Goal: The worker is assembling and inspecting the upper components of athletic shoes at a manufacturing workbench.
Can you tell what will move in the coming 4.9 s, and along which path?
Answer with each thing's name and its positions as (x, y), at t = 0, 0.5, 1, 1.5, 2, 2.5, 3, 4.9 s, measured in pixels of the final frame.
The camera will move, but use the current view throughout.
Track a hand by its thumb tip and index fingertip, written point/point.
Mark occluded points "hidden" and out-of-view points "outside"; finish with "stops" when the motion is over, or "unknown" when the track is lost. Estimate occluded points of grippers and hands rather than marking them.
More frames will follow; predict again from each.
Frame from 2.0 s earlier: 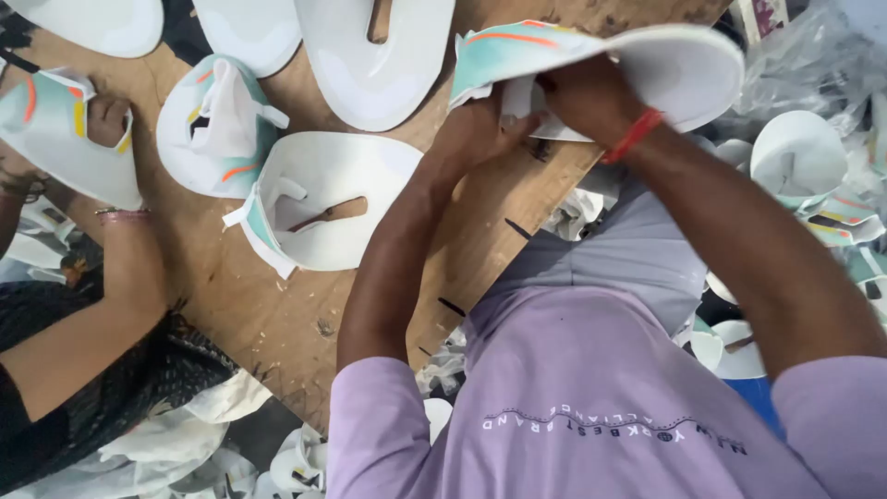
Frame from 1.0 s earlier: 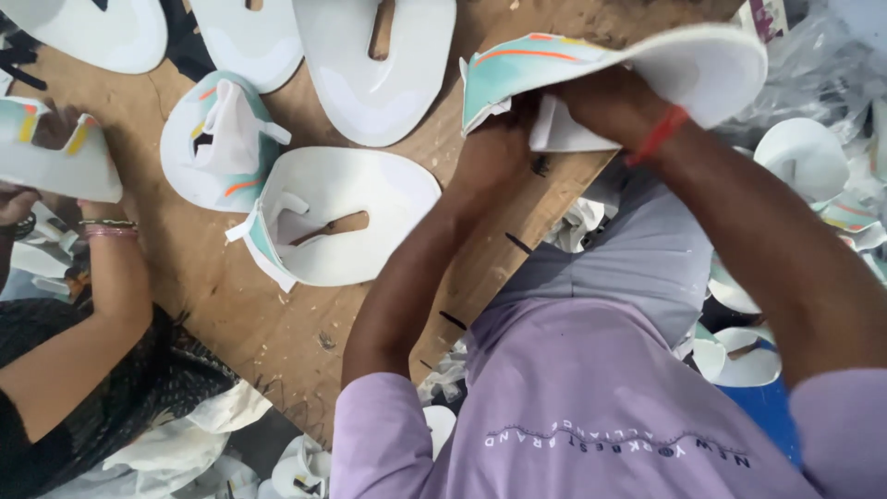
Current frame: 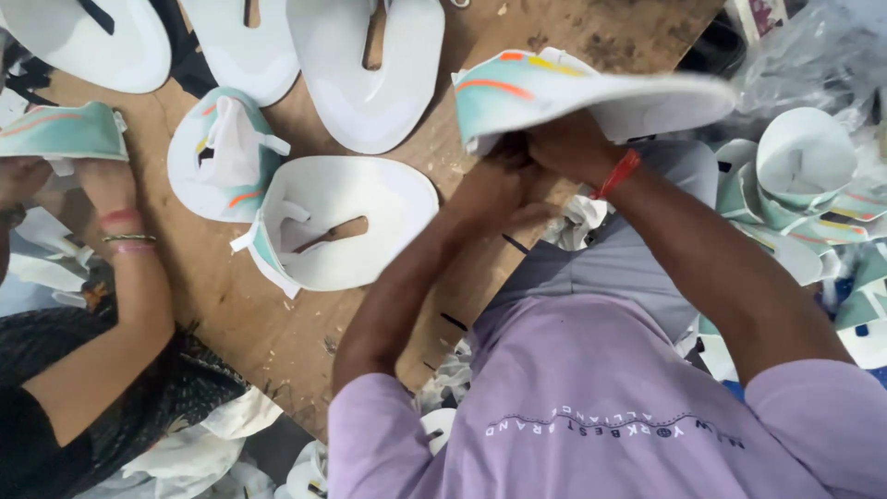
white and mint shoe upper with orange stripes: (582, 97) (709, 130) hidden hidden hidden hidden hidden hidden
white and mint shoe upper with orange stripes: (369, 67) (369, 67) (368, 57) (504, 158) (548, 215) (553, 208) (572, 226) (480, 76)
left hand: (557, 214)/(551, 158) (591, 111)/(616, 61) (357, 103)/(302, 103) (576, 227)/(585, 208) (527, 114)/(513, 80) (479, 78)/(486, 67) (490, 123)/(480, 117) (542, 173)/(559, 173)
right hand: (529, 128)/(512, 101) (472, 239)/(461, 224) (493, 211)/(463, 200) (582, 136)/(575, 85) (620, 174)/(589, 149) (645, 159)/(626, 130) (655, 176)/(628, 153) (581, 52)/(594, 27)

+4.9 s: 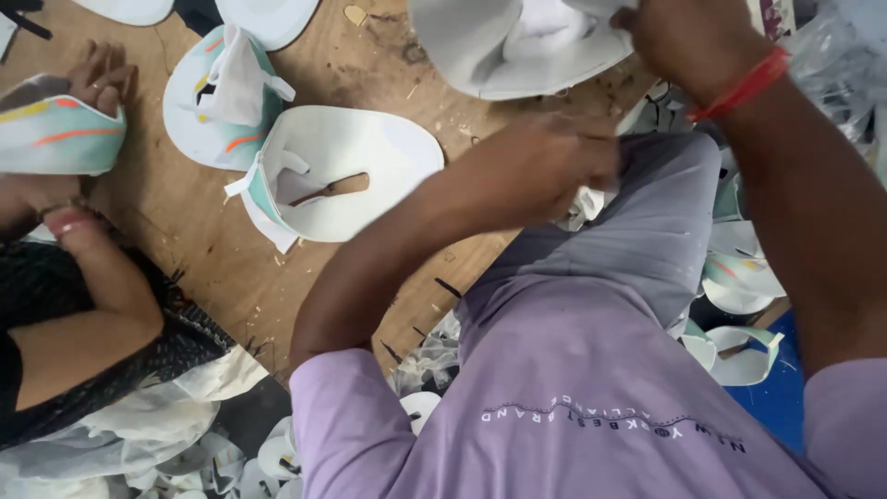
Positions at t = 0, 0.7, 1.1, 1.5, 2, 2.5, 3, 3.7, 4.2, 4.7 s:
white and mint shoe upper with orange stripes: (520, 39) (540, 57) (562, 48) (559, 48) (588, 43) (608, 42) (578, 58) (608, 44) (626, 60) (596, 80)
left hand: (565, 154)/(581, 156) (519, 91)/(523, 54) (544, 74)/(542, 58) (529, 79)/(531, 60) (540, 92)/(545, 53) (553, 111)/(560, 60) (583, 111)/(568, 62) (601, 102)/(593, 63) (601, 101)/(591, 54) (576, 134)/(580, 103)
right hand: (615, 31)/(632, 6) (595, 54)/(585, 37) (588, 35)/(579, 27) (576, 49)/(582, 35) (608, 43)/(609, 25) (593, 77)/(609, 57) (566, 87)/(572, 79) (597, 33)/(598, 21) (596, 100)/(598, 83) (594, 105)/(591, 93)

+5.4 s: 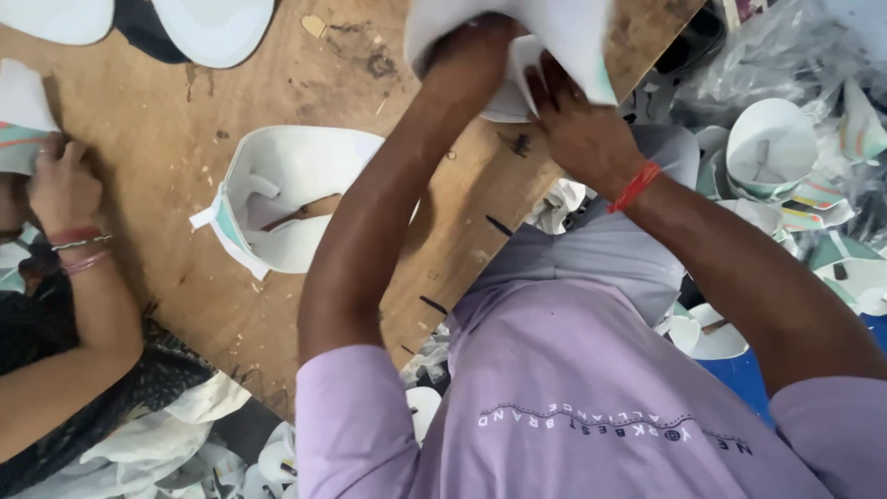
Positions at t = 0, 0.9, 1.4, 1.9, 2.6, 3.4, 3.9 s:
white and mint shoe upper with orange stripes: (516, 44) (509, 66) (548, 37) (575, 109) (568, 92) (446, 79) (454, 79)
left hand: (521, 56)/(534, 35) (501, 99)/(509, 68) (549, 60)/(553, 28) (541, 124)/(558, 87) (545, 85)/(539, 44) (496, 77)/(496, 55) (477, 83)/(481, 54)
right hand: (546, 116)/(533, 66) (530, 110)/(522, 73) (571, 93)/(567, 51) (570, 96)/(545, 60) (531, 100)/(529, 55) (514, 63)/(510, 50) (503, 105)/(507, 58)

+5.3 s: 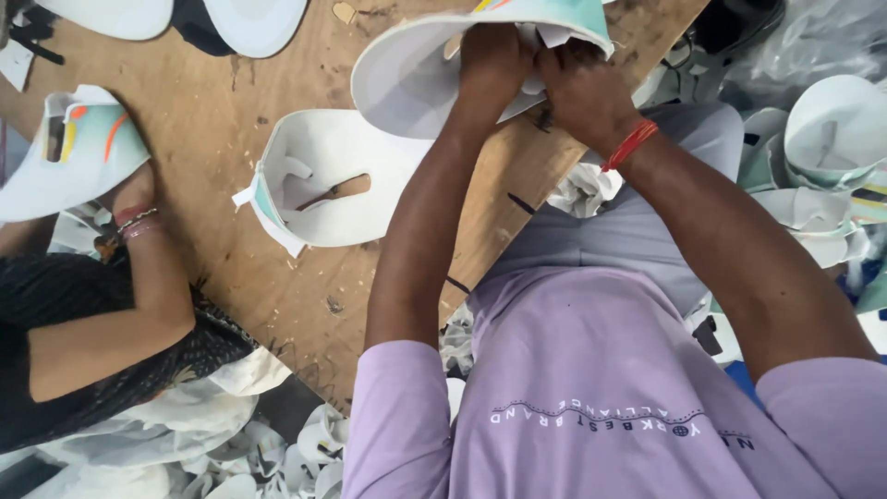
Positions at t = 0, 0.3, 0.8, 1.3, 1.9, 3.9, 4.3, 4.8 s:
white and mint shoe upper with orange stripes: (474, 53) (484, 63) (453, 69) (484, 61) (506, 66) (479, 74) (597, 34) (643, 35)
left hand: (524, 39)/(514, 23) (542, 61)/(530, 51) (532, 56)/(524, 37) (529, 67)/(525, 17) (524, 51)/(527, 30) (566, 107)/(559, 55) (533, 64)/(532, 35) (527, 62)/(543, 9)
right hand: (552, 85)/(543, 53) (550, 83)/(545, 53) (562, 62)/(557, 48) (557, 82)/(543, 41) (565, 83)/(562, 58) (572, 19)/(560, 4) (552, 101)/(518, 82) (557, 46)/(552, 14)

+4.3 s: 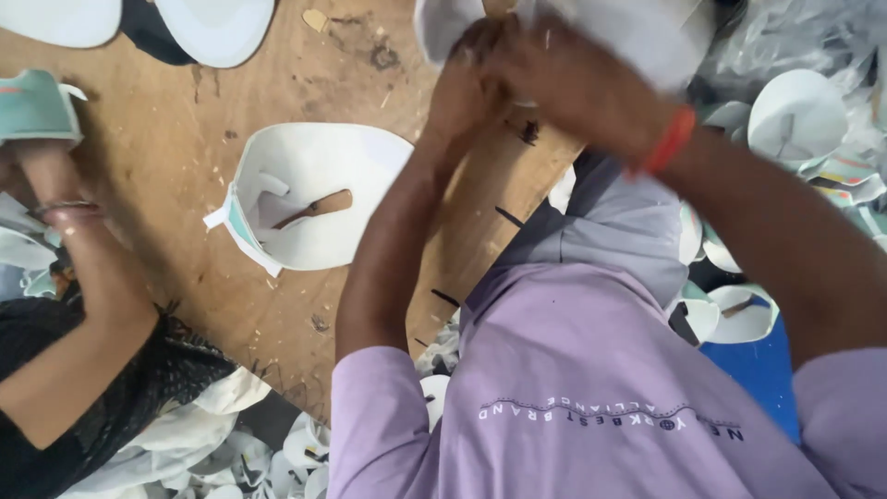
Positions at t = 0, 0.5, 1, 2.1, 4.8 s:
white and mint shoe upper with orange stripes: (575, 35) (619, 34) (607, 29) (610, 33) hidden
left hand: (513, 66)/(511, 37) (507, 64)/(520, 12) (497, 69)/(525, 16) (566, 176)/(557, 94) (473, 73)/outside
right hand: (536, 101)/(501, 84) (536, 47)/(530, 16) (541, 31)/(544, 13) (564, 45)/(556, 36) outside

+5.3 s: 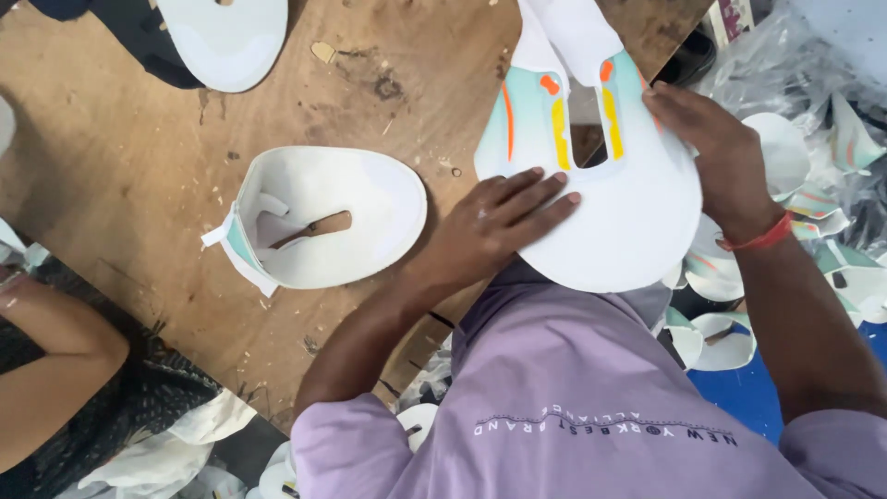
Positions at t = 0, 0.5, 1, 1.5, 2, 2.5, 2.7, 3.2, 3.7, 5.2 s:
white and mint shoe upper with orange stripes: (589, 152) (575, 189) (529, 124) (479, 78) (557, 43) (533, 57) (533, 30) (557, 31) (589, 16) (518, 47)
left hand: (532, 223)/(574, 193) (543, 88)/(555, 37) (520, 56)/(521, 39) (519, 100)/(511, 67) (517, 101)/(509, 60) (546, 89)/(535, 37) (553, 83)/(530, 43) (553, 86)/(539, 45) (551, 94)/(541, 62) (494, 103)/(504, 79)
right hand: (651, 149)/(646, 97) (631, 157)/(601, 120) (608, 77)/(577, 62) (538, 143)/(525, 132) (552, 70)/(549, 32) (546, 67)/(541, 68) (519, 65)/(520, 56) (517, 38)/(544, 4) (534, 69)/(516, 46) (550, 102)/(532, 50)

